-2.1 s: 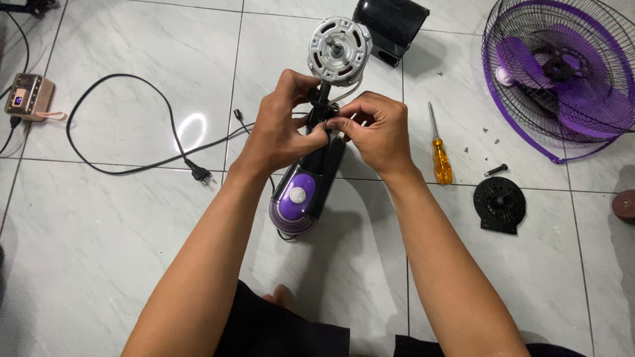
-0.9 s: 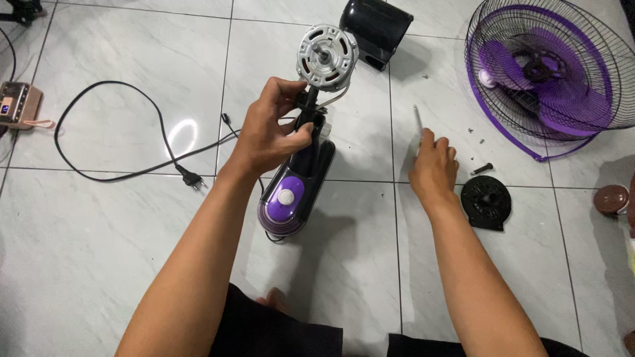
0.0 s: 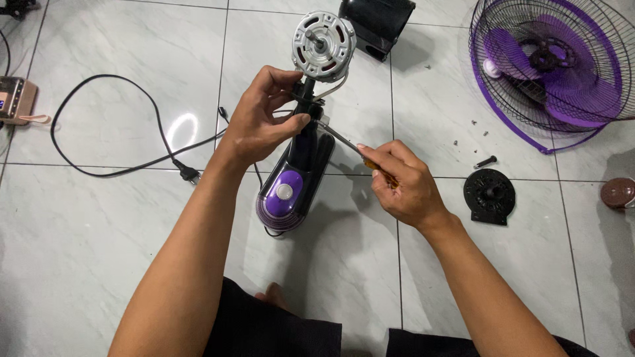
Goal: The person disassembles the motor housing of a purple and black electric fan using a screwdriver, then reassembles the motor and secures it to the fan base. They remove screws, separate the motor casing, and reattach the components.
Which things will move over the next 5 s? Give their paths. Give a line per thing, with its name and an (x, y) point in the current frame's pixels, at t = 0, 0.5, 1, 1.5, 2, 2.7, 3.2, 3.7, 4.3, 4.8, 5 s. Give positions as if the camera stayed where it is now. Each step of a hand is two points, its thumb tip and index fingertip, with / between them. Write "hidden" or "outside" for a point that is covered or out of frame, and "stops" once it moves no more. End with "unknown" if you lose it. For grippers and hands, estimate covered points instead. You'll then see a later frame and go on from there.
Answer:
screwdriver with amber handle: (364, 157) (359, 155) (357, 154) (362, 148) (366, 143) (373, 132) (378, 126) stops
left hand: (309, 119)/(300, 81) (310, 120)/(301, 81) (308, 118)/(299, 78) (302, 121)/(298, 79) (299, 116)/(297, 81) (305, 106)/(302, 72) (308, 102)/(304, 68) (307, 103)/(304, 67) (307, 105)/(302, 70) stops
right hand: (377, 173)/(358, 147) (372, 171)/(352, 144) (371, 170)/(351, 145) (375, 169)/(366, 143) (380, 158)/(382, 146) (387, 146)/(390, 136) (390, 141)/(389, 132) (387, 143)/(387, 133) (389, 143)/(391, 129) (393, 140)/(391, 126) (387, 145)/(388, 125)

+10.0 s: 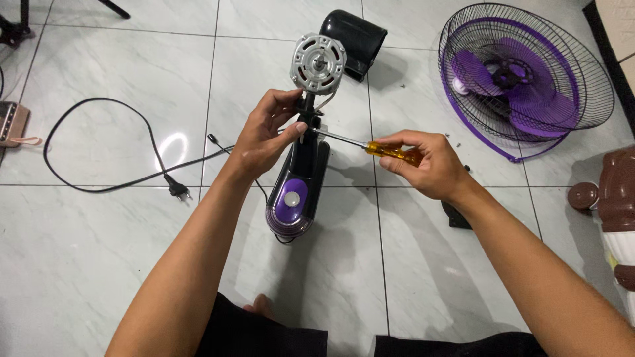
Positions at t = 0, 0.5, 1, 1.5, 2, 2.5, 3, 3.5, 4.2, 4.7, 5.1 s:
black and purple fan base with motor: (305, 151) (305, 152) (304, 152) (304, 151) (303, 150) (303, 151) (303, 151) (304, 153) (317, 152) (304, 159) (314, 170)
screwdriver with amber handle: (368, 147) (367, 149) (367, 148) (364, 148) (364, 147) (364, 148) (364, 149) (396, 157) (397, 153) (387, 165) (387, 165)
left hand: (306, 126)/(301, 97) (308, 129)/(304, 100) (308, 129)/(303, 100) (306, 128)/(301, 100) (305, 127)/(299, 100) (306, 127)/(301, 99) (306, 128)/(302, 100) (315, 135)/(301, 97) (333, 134)/(315, 96) (311, 141)/(310, 101) (317, 139)/(316, 117)
right hand: (379, 165)/(375, 144) (380, 166)/(374, 148) (386, 160)/(375, 147) (378, 163)/(376, 143) (379, 162)/(373, 144) (380, 162)/(373, 145) (380, 163)/(375, 143) (398, 168)/(402, 156) (386, 154)/(409, 131) (353, 117)/(348, 44) (356, 126)/(363, 87)

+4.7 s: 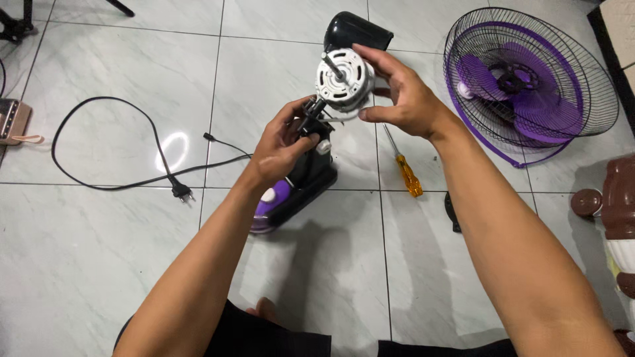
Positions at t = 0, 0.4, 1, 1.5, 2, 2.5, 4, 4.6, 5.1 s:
black and purple fan base with motor: (310, 159) (319, 170) (328, 176) (335, 174) (344, 179) (346, 174) (353, 170) stops
left hand: (317, 140)/(317, 100) (323, 139)/(322, 116) (332, 124)/(333, 132) (325, 110)/(349, 124) (327, 107)/(365, 131) (324, 105)/(358, 119) (348, 126)/(348, 102) (349, 124)/(346, 94) (353, 130)/(346, 97)
right hand: (360, 118)/(358, 44) (363, 127)/(370, 87) (354, 103)/(364, 72) (366, 151)/(383, 72) (387, 137)/(414, 66) (381, 119)/(374, 127) (392, 119)/(393, 112) (391, 126)/(391, 109) (404, 118)/(401, 113)

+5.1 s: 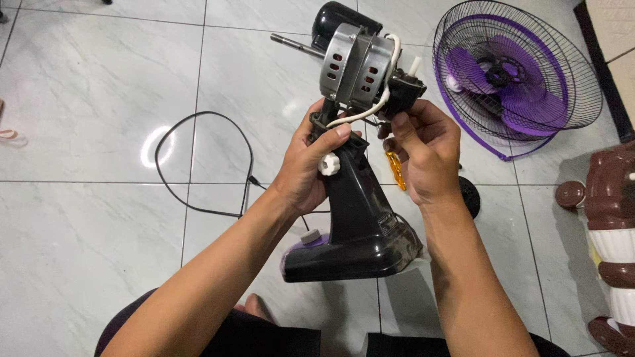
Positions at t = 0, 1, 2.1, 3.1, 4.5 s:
left hand: (346, 129)/(339, 94) (342, 125)/(332, 91) (340, 124)/(331, 89) (334, 123)/(337, 104) (341, 121)/(350, 106)
right hand: (398, 116)/(394, 111) (388, 109)/(386, 112) (389, 116)/(390, 115) (360, 146)/(355, 115) (361, 129)/(367, 113)

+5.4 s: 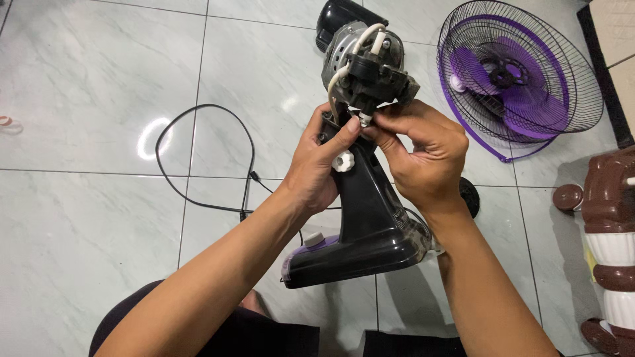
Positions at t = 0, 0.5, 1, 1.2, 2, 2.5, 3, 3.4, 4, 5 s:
left hand: (353, 120)/(351, 104) (353, 120)/(352, 103) (355, 124)/(358, 108) (353, 120)/(359, 106) (358, 125)/(357, 106) (356, 121)/(349, 105) (349, 123)/(343, 103) (338, 111)/(340, 93) (350, 120)/(341, 90) (355, 123)/(333, 87)
right hand: (367, 127)/(371, 116) (366, 124)/(371, 114) (368, 121)/(370, 115) (370, 122)/(375, 116) (392, 131)/(389, 130) (381, 108)/(371, 117) (380, 112)/(367, 115) (381, 113)/(370, 114) (391, 114)/(377, 118) (386, 115)/(372, 117)

